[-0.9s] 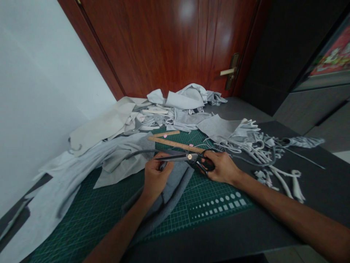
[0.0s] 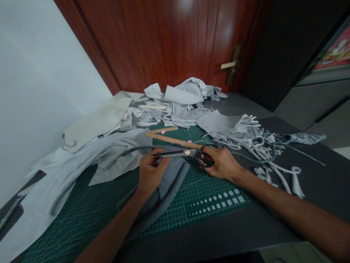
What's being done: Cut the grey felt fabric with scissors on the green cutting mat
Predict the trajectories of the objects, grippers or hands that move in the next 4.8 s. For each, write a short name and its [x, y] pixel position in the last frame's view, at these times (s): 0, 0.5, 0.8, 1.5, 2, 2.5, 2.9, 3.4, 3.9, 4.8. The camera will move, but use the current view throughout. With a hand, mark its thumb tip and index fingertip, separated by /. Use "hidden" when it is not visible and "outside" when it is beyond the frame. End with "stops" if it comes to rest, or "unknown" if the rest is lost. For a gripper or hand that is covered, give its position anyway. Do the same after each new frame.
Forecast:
black tailor's scissors: [188, 153] [188, 152] [188, 153] [187, 152] [187, 153] [187, 152] [187, 152] [187, 152] [187, 152] [184, 145]
dark grey felt fabric: [165, 185] [164, 186] [164, 186] [164, 185] [163, 186] [163, 186] [163, 186] [163, 186] [162, 186] [158, 180]
left hand: [167, 156]/[168, 155] [167, 157]/[170, 156] [168, 156]/[169, 155] [168, 156]/[169, 155] [167, 155]/[167, 154] [167, 155]/[169, 154] [167, 155]/[168, 154] [167, 155]/[169, 154] [168, 155]/[169, 153] [167, 146]/[170, 146]
right hand: [202, 160]/[202, 158] [203, 159]/[204, 160] [203, 161]/[203, 159] [203, 160]/[204, 160] [202, 162]/[203, 159] [205, 159]/[204, 160] [203, 161]/[203, 160] [203, 161]/[204, 160] [201, 162]/[203, 159] [198, 155]/[198, 151]

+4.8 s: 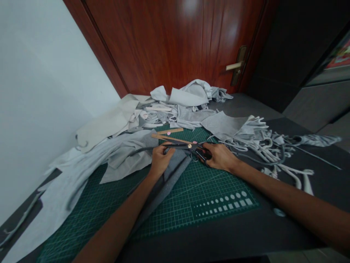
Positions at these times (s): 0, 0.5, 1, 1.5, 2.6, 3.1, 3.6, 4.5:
black tailor's scissors: [190, 146] [190, 142] [191, 137] [192, 136] [206, 119] [209, 122] [194, 137] [192, 139]
dark grey felt fabric: [165, 180] [165, 174] [167, 169] stops
left hand: [174, 147]/[176, 146] [175, 143]/[176, 141] [177, 137]/[178, 137] [177, 138]/[179, 137] [179, 136]/[181, 136] [180, 137]/[181, 138] [178, 137]/[178, 137] [177, 137]/[177, 137]
right hand: [204, 156]/[203, 152] [205, 150]/[204, 148] [207, 147]/[205, 144] [208, 146]/[206, 144] [209, 129]/[211, 138] [210, 136]/[211, 141] [205, 149]/[207, 146] [206, 149]/[206, 147]

